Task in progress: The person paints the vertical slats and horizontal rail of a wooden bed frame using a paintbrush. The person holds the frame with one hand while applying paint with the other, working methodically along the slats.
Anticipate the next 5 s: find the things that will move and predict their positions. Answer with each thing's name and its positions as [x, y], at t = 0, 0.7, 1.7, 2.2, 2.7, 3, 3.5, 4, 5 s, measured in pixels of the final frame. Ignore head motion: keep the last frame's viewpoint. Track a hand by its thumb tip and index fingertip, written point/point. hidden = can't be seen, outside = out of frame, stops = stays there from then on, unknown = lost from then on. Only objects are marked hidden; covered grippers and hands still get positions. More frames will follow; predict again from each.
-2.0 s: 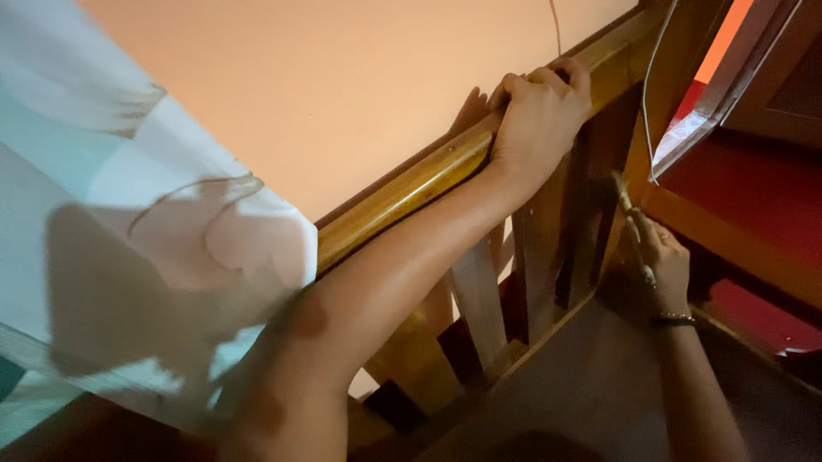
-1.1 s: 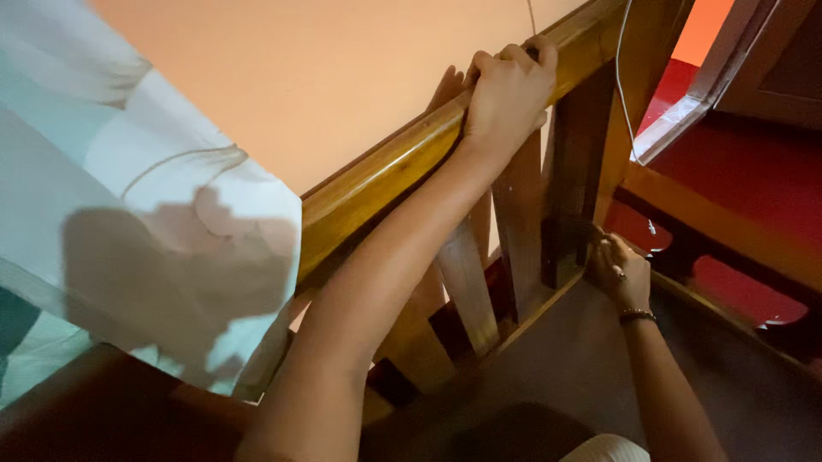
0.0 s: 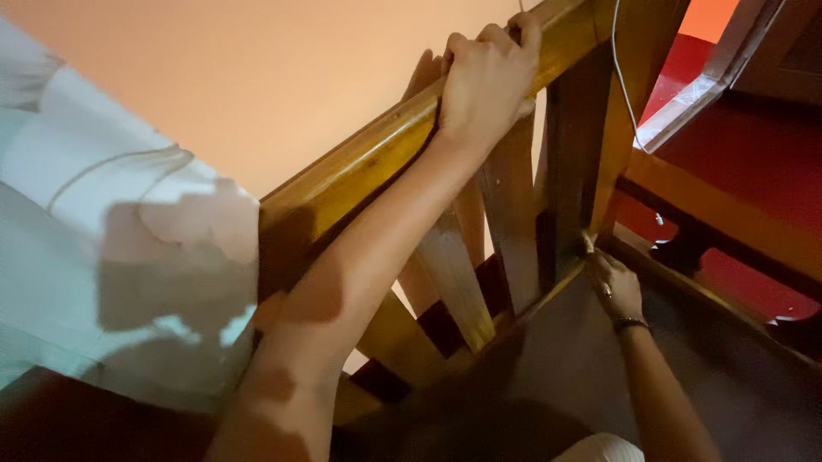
wooden-handled paintbrush: [596, 262] [602, 291] [593, 298] [600, 283] [602, 268] [600, 267] [606, 239] [604, 228] [624, 170]
left hand: [513, 97]/[515, 16] [526, 89]/[521, 3] [485, 262]/[463, 258] stops
right hand: [596, 268]/[594, 249] [608, 292]/[604, 285] [566, 284]/[570, 287] [583, 277]/[578, 267] [583, 258]/[574, 253] [588, 264]/[574, 256] [583, 225]/[573, 227] [576, 218]/[571, 222] [613, 159]/[602, 154]

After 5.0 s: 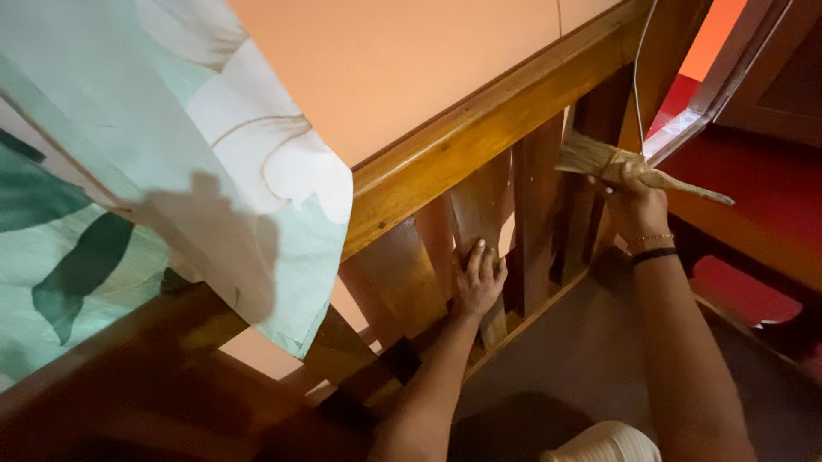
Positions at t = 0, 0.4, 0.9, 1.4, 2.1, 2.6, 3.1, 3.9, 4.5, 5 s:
wooden-handled paintbrush: [633, 172] [631, 160] [629, 147] [636, 140] [539, 215] [537, 227] [513, 235] [524, 242] [518, 264] [518, 276]
right hand: [624, 162]/[614, 158] [613, 143]/[603, 142] [618, 120]/[610, 126] [630, 123]/[629, 129] [518, 197]/[522, 179] [535, 195]/[534, 183] [511, 222]/[512, 196] [523, 233]/[522, 207] [517, 255]/[514, 232] [515, 270]/[516, 247]

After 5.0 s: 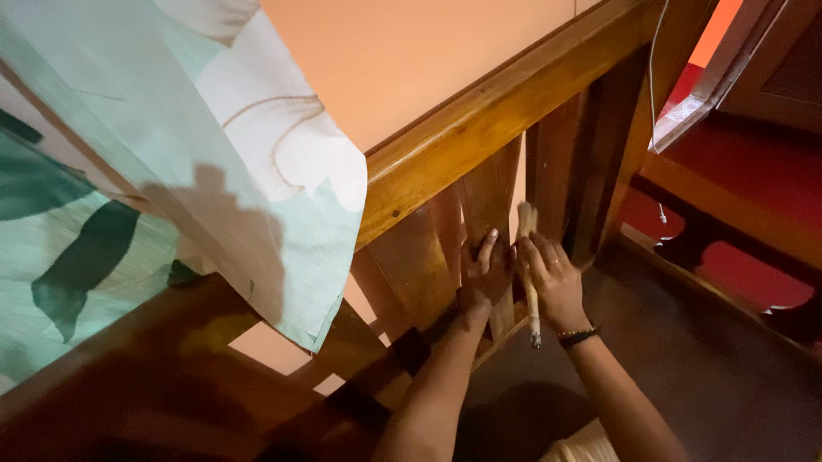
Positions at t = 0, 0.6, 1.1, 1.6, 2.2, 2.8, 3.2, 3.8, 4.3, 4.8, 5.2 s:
wooden-handled paintbrush: [529, 269] [514, 246] [505, 211] [511, 209] [508, 235] [517, 264] [523, 282] [530, 299] [521, 308] [527, 317] [531, 324]
right hand: [526, 263]/[527, 240] [514, 232]/[503, 207] [508, 182]/[496, 172] [511, 187]/[508, 162] [517, 230]/[512, 198] [523, 259]/[518, 232] [535, 278]/[525, 250] [529, 294]/[524, 268] [521, 303]/[520, 281] [531, 311]/[525, 286] [531, 316]/[533, 290]

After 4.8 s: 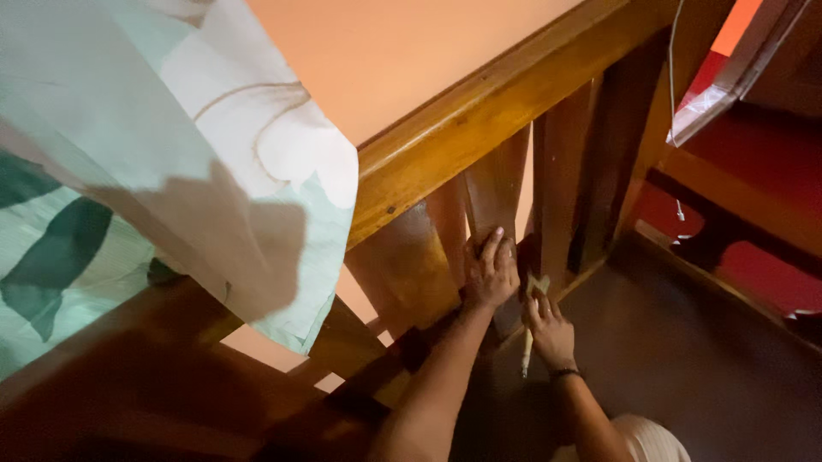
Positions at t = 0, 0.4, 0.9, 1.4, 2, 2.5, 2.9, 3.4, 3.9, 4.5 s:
wooden-handled paintbrush: [532, 321] [536, 328] [564, 314] [548, 313] [547, 319] [574, 317] [587, 315] [592, 304] stops
right hand: [535, 314]/[530, 288] [536, 319]/[538, 293] [552, 305]/[556, 291] [538, 311]/[536, 300] [542, 318]/[547, 298] [570, 308]/[577, 298] [577, 306]/[571, 306] [587, 291]/[605, 286] [591, 297]/[589, 298] [589, 297]/[590, 298]

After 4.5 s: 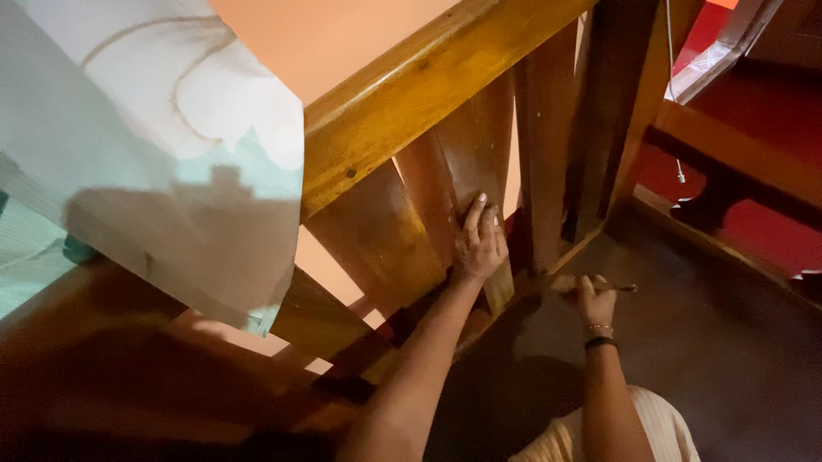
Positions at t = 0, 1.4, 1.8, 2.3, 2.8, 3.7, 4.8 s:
wooden-handled paintbrush: [588, 285] [579, 284] [570, 290] [544, 292] [543, 293] [539, 282] [553, 171]
right hand: [582, 273]/[584, 274] [575, 275]/[586, 270] [561, 281]/[560, 293] [535, 288]/[537, 277] [538, 291]/[534, 275] [534, 284]/[538, 261] [550, 164]/[554, 151]

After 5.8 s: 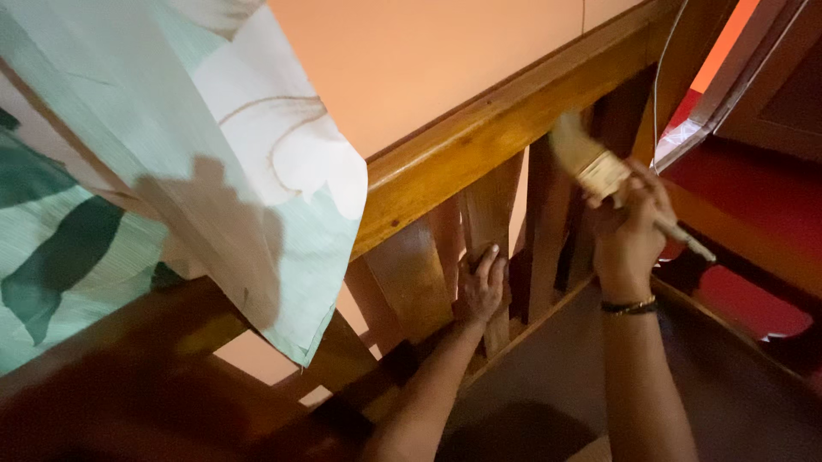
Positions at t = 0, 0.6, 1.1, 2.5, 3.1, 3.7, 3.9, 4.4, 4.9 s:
wooden-handled paintbrush: [623, 187] [608, 247] [641, 194] [586, 321] [601, 297] [599, 327] [603, 316] [602, 295] [632, 282]
right hand: [641, 184]/[632, 163] [627, 241]/[616, 233] [656, 190]/[649, 176] [595, 317]/[591, 308] [615, 295]/[608, 284] [592, 315]/[593, 310] [599, 299]/[601, 297] [600, 285]/[603, 284] [622, 269]/[625, 263]

